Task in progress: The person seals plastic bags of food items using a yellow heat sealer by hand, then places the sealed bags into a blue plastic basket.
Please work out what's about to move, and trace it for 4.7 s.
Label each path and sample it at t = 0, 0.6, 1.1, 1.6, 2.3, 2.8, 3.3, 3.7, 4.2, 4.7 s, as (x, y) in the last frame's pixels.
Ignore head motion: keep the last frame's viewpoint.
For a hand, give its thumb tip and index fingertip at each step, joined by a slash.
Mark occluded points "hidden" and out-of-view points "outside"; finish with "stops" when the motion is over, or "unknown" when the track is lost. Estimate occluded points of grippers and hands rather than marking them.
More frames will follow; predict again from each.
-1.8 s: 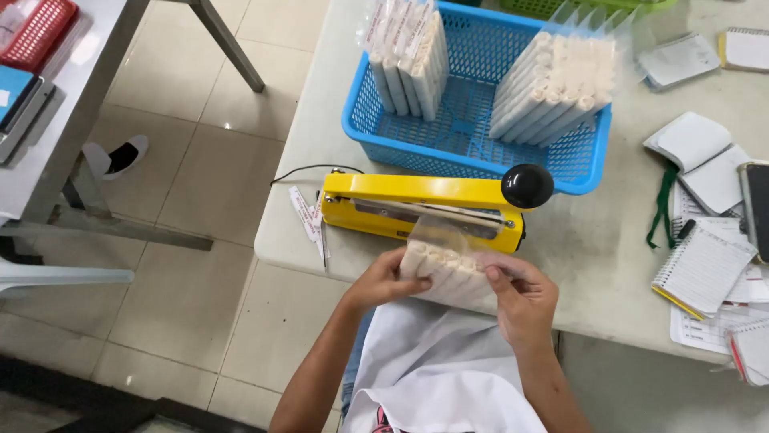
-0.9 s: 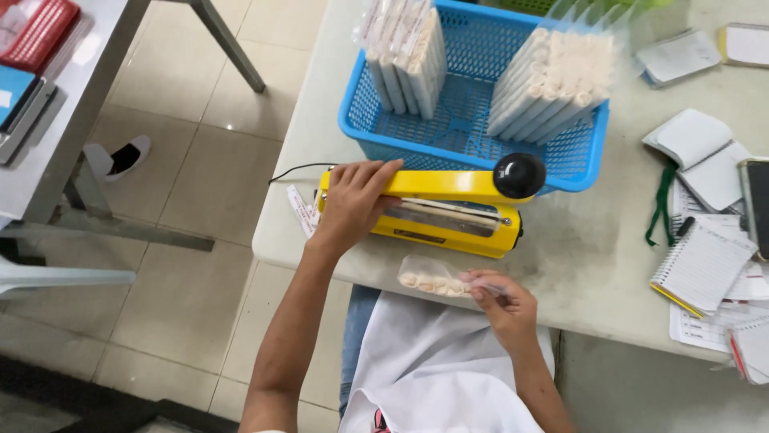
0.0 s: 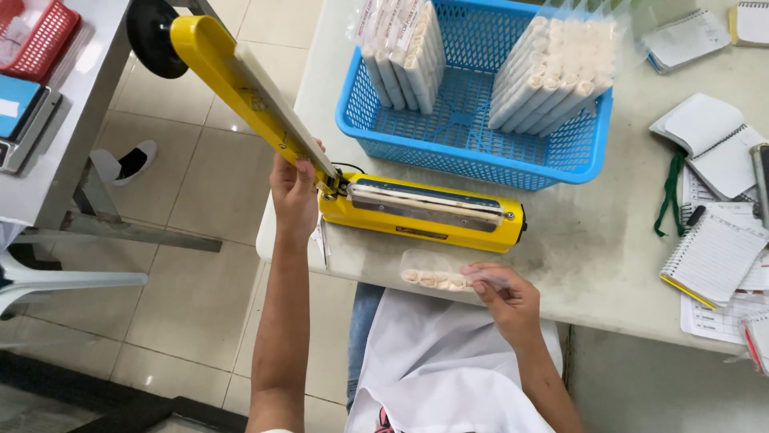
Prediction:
plastic bag of spring rolls: (440, 278) (440, 278) (441, 275) (440, 274) (441, 273) (441, 268) (456, 277) stops
white printed paper label: (297, 205) (297, 205) (297, 205) (296, 202) (297, 211) (356, 217) (492, 264) (485, 268) (467, 270) (467, 274)
left hand: (300, 163)/(305, 139) (397, 191)/(400, 157) (297, 216)/(290, 223) (298, 207)/(288, 204) (292, 213)/(298, 211) (329, 220)/(334, 223) (458, 254)/(461, 260) (455, 277)/(457, 269) (443, 271)/(445, 266) (446, 275)/(444, 270)
right hand: (473, 282)/(470, 278) (476, 286)/(472, 279) (477, 284)/(474, 276) (477, 283)/(473, 275) (477, 282)/(475, 272) (478, 274)/(475, 270) (478, 283)/(476, 274) (487, 279)/(480, 271) (516, 267)/(494, 268) (517, 271)/(493, 270)

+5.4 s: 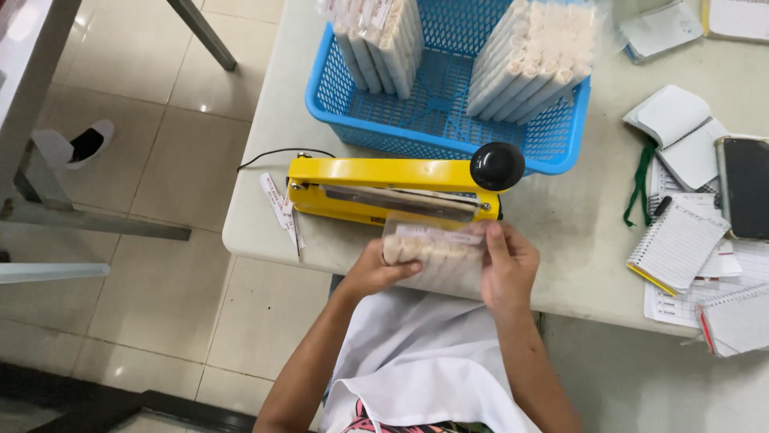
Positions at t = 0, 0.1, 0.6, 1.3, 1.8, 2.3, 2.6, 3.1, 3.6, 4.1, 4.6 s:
plastic bag of spring rolls: (435, 255) (424, 261) (407, 258) (400, 262) (401, 261) (401, 255) (418, 282) (548, 207) (426, 29) (416, 30) (416, 30)
plastic bag of spring rolls: (494, 57) (494, 57) (494, 57) (494, 57) (494, 57) (494, 57) (494, 57) (494, 57) (494, 57) (499, 42) (517, 33)
white printed paper label: (437, 235) (433, 214) (411, 198) (407, 203) (408, 204) (408, 201) (425, 253) hidden hidden hidden hidden
left hand: (423, 270)/(423, 252) (417, 253)/(416, 242) (391, 235)/(395, 223) (388, 239)/(390, 223) (385, 240)/(387, 227) (389, 225)/(393, 222) (398, 288)/(391, 286) (548, 116)/(552, 155) outside (524, 72)/(500, 66) outside
right hand: (494, 226)/(475, 235) (479, 205)/(475, 212) (520, 119)/(511, 138) (471, 164)/(483, 185) (479, 163)/(483, 193) (481, 155)/(482, 179) (477, 290)/(446, 250) (633, 288)/(647, 252) (625, 308)/(614, 303) (607, 308)/(596, 305) (628, 286)/(615, 283)

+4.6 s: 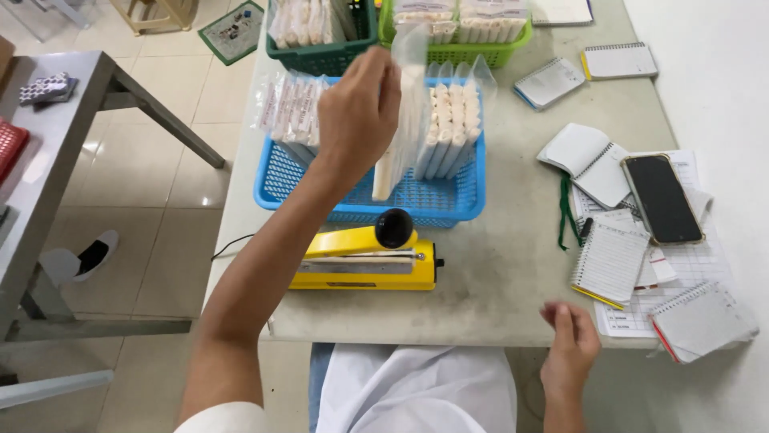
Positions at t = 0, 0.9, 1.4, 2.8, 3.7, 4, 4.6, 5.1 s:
plastic bag of spring rolls: (402, 120) (374, 318) (387, 327) (411, 350) (364, 306) stops
left hand: (393, 67)/(388, 84) (355, 339)/(339, 278) (337, 322)/(346, 317) (370, 384)/(383, 344) (335, 321)/(339, 287) stops
right hand: (566, 308)/(555, 307) (402, 316)/(397, 304) (394, 321)/(391, 315) (442, 315)/(441, 311) (434, 213)/(433, 223) (376, 212)/(400, 227) (405, 228)/(412, 250) (401, 222)/(404, 248)

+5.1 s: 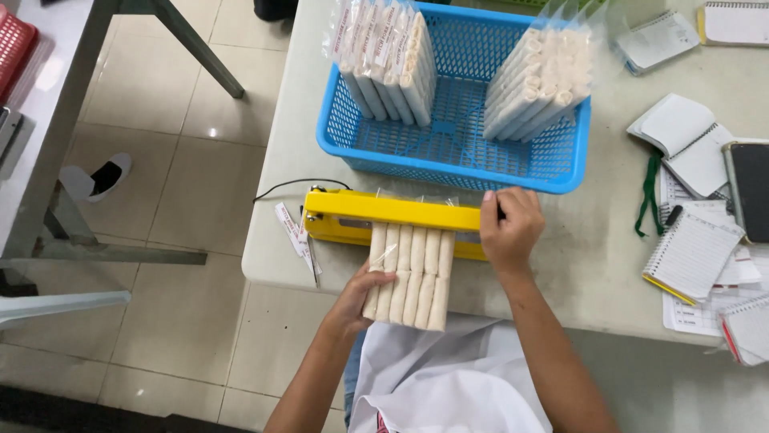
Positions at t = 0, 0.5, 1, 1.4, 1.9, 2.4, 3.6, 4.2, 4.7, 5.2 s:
plastic bag of spring rolls: (410, 271) (426, 294) (430, 280) (429, 275) (429, 283) (439, 284) (439, 276) (424, 285) stops
white printed paper label: (297, 231) (297, 231) (297, 231) (288, 207) (353, 238) (470, 293) (441, 270) (430, 232) stops
left hand: (393, 279)/(394, 247) (411, 320)/(417, 271) (330, 254)/(331, 245) (291, 227)/(285, 229) (391, 263)/(401, 266) (427, 275)/(437, 275) (413, 307)/(410, 237) (420, 257)/(417, 250) (416, 253)/(413, 249) (417, 251)/(413, 251)
right hand: (492, 188)/(489, 217) (479, 254)/(473, 276) (471, 288)/(465, 283) (470, 281)/(464, 274) (473, 290)/(468, 277) (470, 290)/(464, 277) (503, 280)/(472, 272) (472, 220)/(489, 211) (454, 183)/(483, 194) (489, 193)/(492, 212)

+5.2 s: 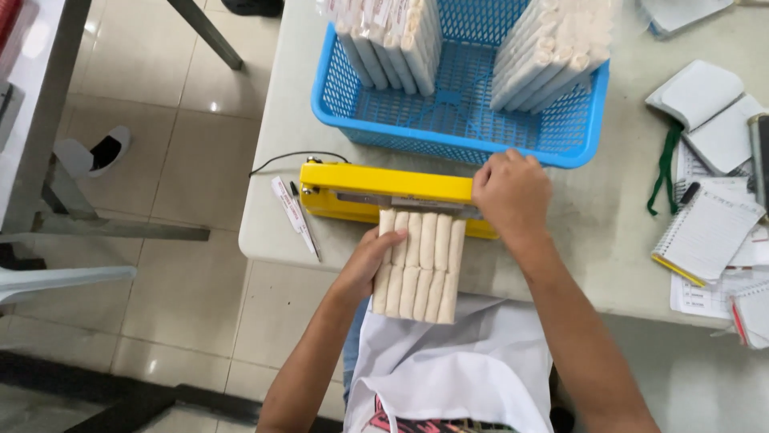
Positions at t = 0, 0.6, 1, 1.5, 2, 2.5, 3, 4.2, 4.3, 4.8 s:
plastic bag of spring rolls: (418, 262) (417, 266) (420, 255) (450, 283) (441, 149) (434, 36) stops
plastic bag of spring rolls: (520, 55) (520, 55) (520, 55) (520, 55) (520, 55) (520, 55) (524, 41) (439, 266) (435, 267) (444, 291)
white printed paper label: (427, 203) (427, 207) (430, 208) (447, 287) hidden hidden hidden hidden hidden hidden
left hand: (415, 227)/(412, 228) (413, 232)/(415, 234) (415, 237)/(416, 235) (452, 306)/(449, 268) unknown
right hand: (493, 167)/(495, 188) (493, 176)/(497, 191) (501, 170)/(503, 159) (500, 276)/(492, 284) (683, 310)/(665, 301) (680, 334)/(665, 324) (649, 312)/(631, 304) (455, 279)/(458, 256) (456, 272)/(451, 260) (458, 282)/(452, 279)

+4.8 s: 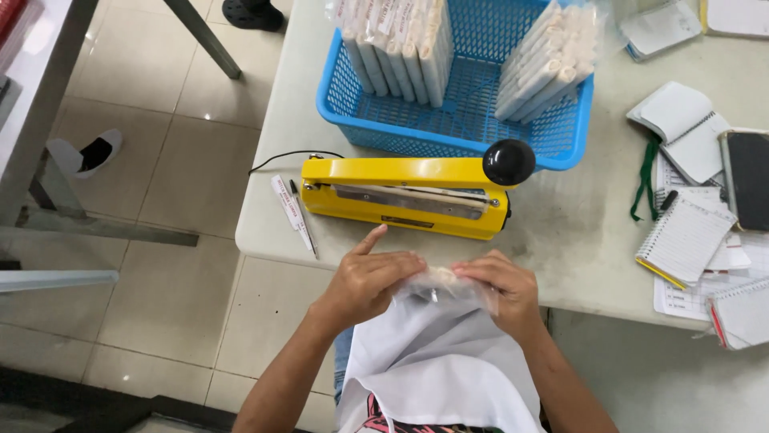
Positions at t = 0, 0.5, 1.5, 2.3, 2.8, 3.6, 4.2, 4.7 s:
plastic bag of spring rolls: (445, 286) (437, 275) (408, 241) (408, 248) (421, 264) (430, 253) (428, 243) (429, 253)
white printed paper label: (286, 201) (286, 201) (286, 201) (286, 201) (286, 201) (278, 198) (286, 193) (459, 245)
left hand: (415, 279)/(426, 264) (416, 286)/(426, 262) (392, 251)/(403, 227) (394, 251)/(404, 230) (407, 290)/(416, 245) (260, 212)/(283, 191) (281, 204)/(285, 197) (428, 226)/(439, 227)
right hand: (459, 275)/(453, 273) (486, 204)/(484, 207) (475, 168)/(498, 188) (502, 164)/(490, 190) (481, 224)/(479, 227) (464, 265)/(459, 258) (468, 251)/(460, 240) (463, 260)/(457, 248)

